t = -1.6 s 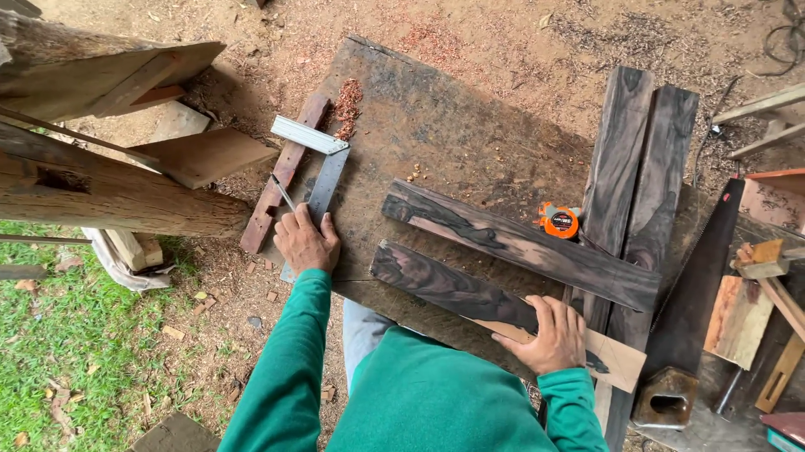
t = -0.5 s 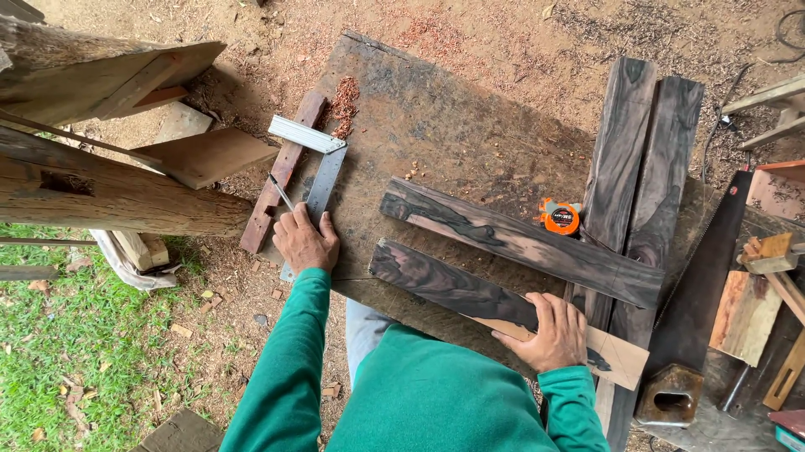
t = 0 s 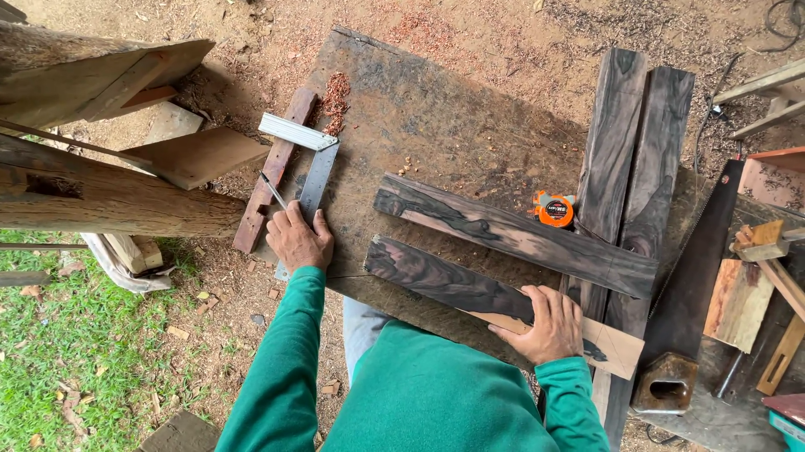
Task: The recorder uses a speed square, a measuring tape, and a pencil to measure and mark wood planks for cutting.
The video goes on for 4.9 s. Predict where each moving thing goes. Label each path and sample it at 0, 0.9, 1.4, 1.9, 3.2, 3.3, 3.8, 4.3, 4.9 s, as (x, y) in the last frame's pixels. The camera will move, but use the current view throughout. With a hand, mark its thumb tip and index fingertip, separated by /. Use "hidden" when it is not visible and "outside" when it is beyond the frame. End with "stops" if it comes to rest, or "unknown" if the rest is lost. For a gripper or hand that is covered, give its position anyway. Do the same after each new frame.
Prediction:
slim silver pen: (274, 191) (274, 188) (274, 188) (272, 188) (272, 171) (272, 171) (273, 168) (271, 170) (274, 159)
left hand: (320, 214)/(296, 204) (321, 210)/(296, 201) (320, 211)/(295, 200) (319, 209)/(294, 200) (311, 202)/(292, 190) (312, 200)/(293, 190) (312, 199)/(293, 188) (313, 196)/(291, 187) (318, 187)/(297, 178)
right hand: (494, 329)/(525, 288) (492, 329)/(524, 289) (490, 330)/(523, 289) (489, 328)/(522, 288) (495, 322)/(532, 282) (495, 321)/(533, 282) (494, 321)/(532, 282) (492, 323)/(530, 283) (499, 311)/(542, 268)

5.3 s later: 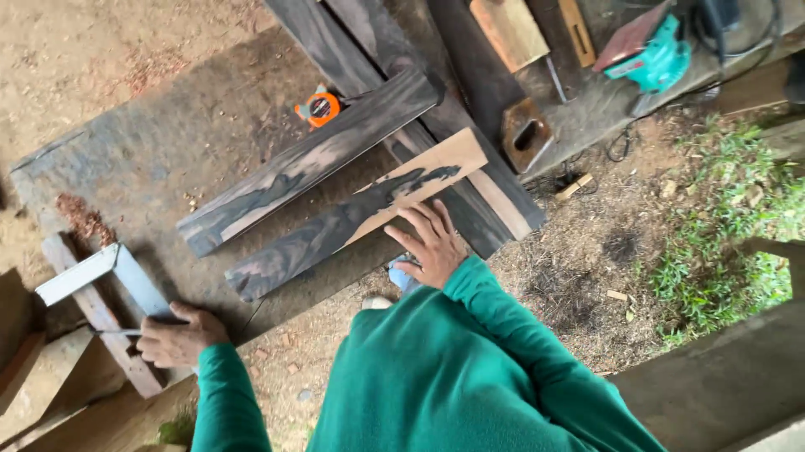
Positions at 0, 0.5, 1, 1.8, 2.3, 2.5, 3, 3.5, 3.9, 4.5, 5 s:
slim silver pen: (121, 331) (116, 321) (115, 326) (218, 253) (286, 205) (283, 210) (259, 228) stops
short two-tone plank: (358, 215) (358, 215) (358, 215) (358, 215) (364, 216) (359, 222) (339, 231) (335, 233) stops
long dark plank: (358, 82) (358, 82) (358, 82) (365, 89) (362, 91) (364, 93) (361, 105) (360, 110) (364, 116) stops
left hand: (176, 304)/(150, 317) (173, 294)/(153, 311) (171, 299)/(150, 316) (263, 281)/(201, 276) (346, 256)/(299, 216) (341, 262)/(296, 226) (325, 270)/(276, 241) (322, 271)/(273, 243) stops
right hand: (397, 269)/(388, 227) (503, 232)/(498, 235) (487, 223)/(480, 225) (510, 219)/(499, 219) (504, 220)/(504, 216) (494, 229)/(494, 224) (467, 247)/(467, 239) (464, 250)/(471, 238) (457, 256)/(454, 246) stops

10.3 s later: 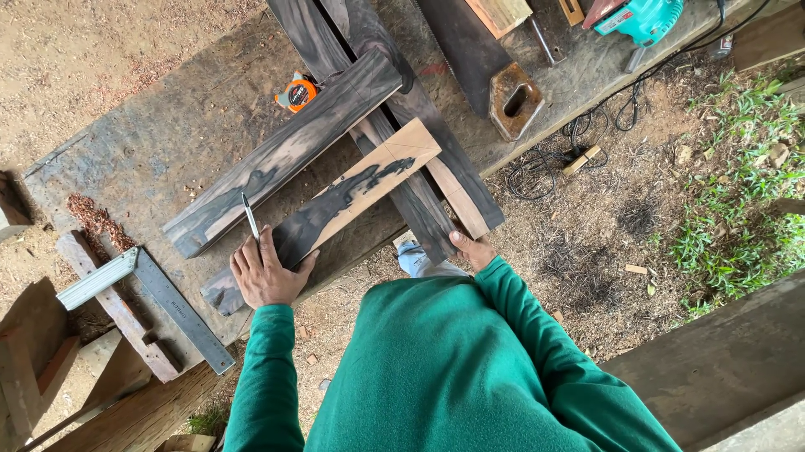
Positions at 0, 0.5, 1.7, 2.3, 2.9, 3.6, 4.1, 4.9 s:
metal angle square: (157, 285) (157, 285) (157, 285) (157, 285) (157, 285) (204, 225) (567, 176) (504, 210)
slim silver pen: (250, 216) (249, 217) (264, 202) (259, 163) (162, 321) (266, 256) (378, 185) (453, 214)
short two-tone plank: (323, 215) (323, 215) (326, 205) (306, 190) (284, 175) stops
long dark plank: (350, 100) (350, 100) (350, 100) (350, 100) (347, 82) (333, 98) stops
left hand: (314, 255)/(264, 227) (313, 256)/(263, 229) (329, 241)/(276, 209) (335, 204)/(275, 168) (214, 303)/(178, 306) (243, 296)/(217, 298) (435, 252)/(412, 215) (471, 219)/(464, 208)
right hand: (455, 235)/(455, 223) (457, 234)/(458, 224) (505, 211)/(493, 207) (492, 209)/(484, 207) (469, 244)/(464, 247) (469, 246)/(469, 233) (541, 208)/(538, 203) (514, 211)/(524, 210)

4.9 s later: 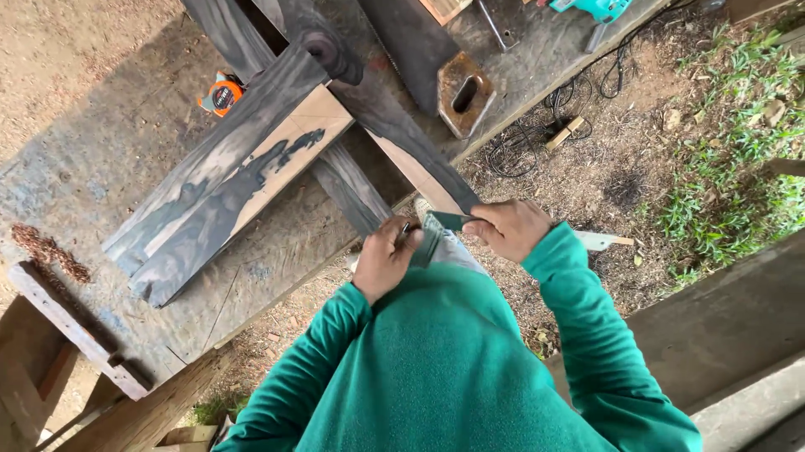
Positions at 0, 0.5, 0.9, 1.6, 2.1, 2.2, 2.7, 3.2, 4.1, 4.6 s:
slim silver pen: (405, 231) (407, 228) (413, 228) (408, 225) (372, 274) (365, 283) (411, 231) (411, 231) (411, 233) (387, 195)
short two-tone plank: (243, 195) (243, 195) (243, 195) (243, 195) (220, 210) (213, 216) stops
short dark streaked plank: (216, 158) (216, 158) (216, 158) (216, 158) (198, 173) (194, 177) (190, 170) stops
long dark plank: (284, 107) (284, 107) (284, 107) (284, 107) (270, 103) (263, 98) stops
left hand: (423, 236)/(418, 223) (417, 243)/(407, 225) (416, 240)/(407, 227) (414, 233)/(408, 224) (394, 266)/(394, 261) (382, 277)/(382, 274) (413, 242)/(409, 227) (413, 241)/(413, 224) (411, 240)/(413, 217) (400, 185)/(411, 195)
right hand: (466, 227)/(479, 223) (455, 245)/(461, 225) (427, 287)/(423, 222) (411, 291)/(422, 225) (411, 285)/(422, 222) (412, 286)/(424, 221) (410, 287)/(423, 222) (405, 291)/(425, 221) (403, 286)/(421, 222) (409, 286)/(422, 215)

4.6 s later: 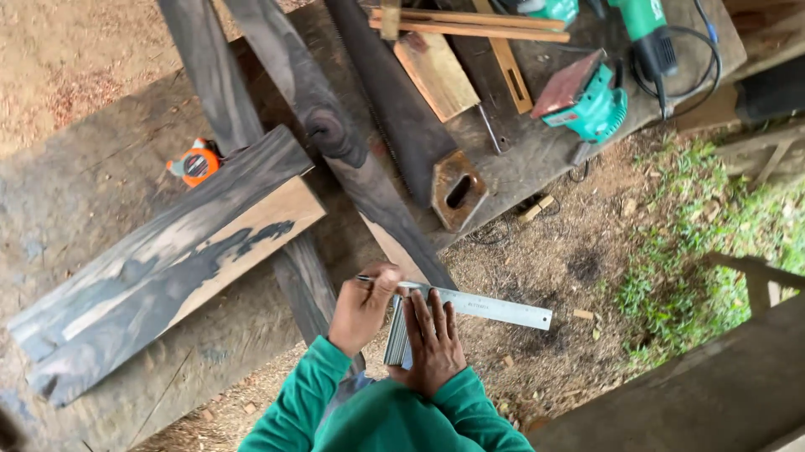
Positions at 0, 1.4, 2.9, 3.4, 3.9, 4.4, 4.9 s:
metal angle square: (444, 298) (451, 299) (440, 303) (439, 274) (365, 338) (351, 338) (353, 340)
slim silver pen: (377, 281) (416, 273) (389, 309) hidden hidden hidden (310, 373)
left hand: (392, 274)/(401, 280) (432, 274)/(428, 272) (395, 315)/(391, 309) (429, 362)/(407, 323) (329, 415)/(311, 390) (319, 412)/(300, 397) (318, 376)/(311, 381)
right hand: (391, 367)/(409, 295) (393, 365)/(409, 301) (394, 380)/(407, 322) (539, 312)/(533, 318) (407, 346)/(404, 325) (373, 324)/(373, 323) (374, 317)/(374, 317)

